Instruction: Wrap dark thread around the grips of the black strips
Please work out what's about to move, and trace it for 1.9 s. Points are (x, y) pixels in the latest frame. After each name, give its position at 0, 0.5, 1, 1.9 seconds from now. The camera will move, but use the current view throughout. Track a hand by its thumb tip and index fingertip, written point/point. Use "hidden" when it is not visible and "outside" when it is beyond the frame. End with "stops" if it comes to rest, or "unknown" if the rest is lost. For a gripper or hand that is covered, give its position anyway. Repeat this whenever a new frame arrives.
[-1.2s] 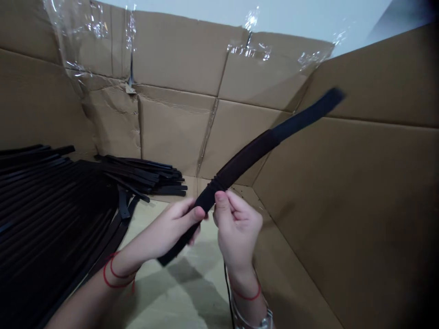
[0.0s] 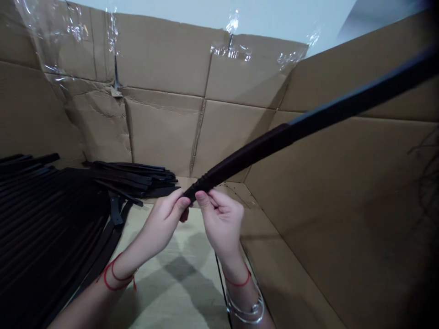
black strip with thread-wrapped grip: (250, 154) (232, 140) (230, 151) (224, 140)
dark thread: (221, 279) (224, 291) (220, 279) (211, 273)
left hand: (192, 197)/(193, 219) (181, 196)/(187, 237) (185, 200)/(189, 230) (180, 198)/(176, 249)
right hand: (201, 190)/(198, 207) (183, 212)/(183, 215) (188, 216)/(185, 208) (194, 211)/(183, 204)

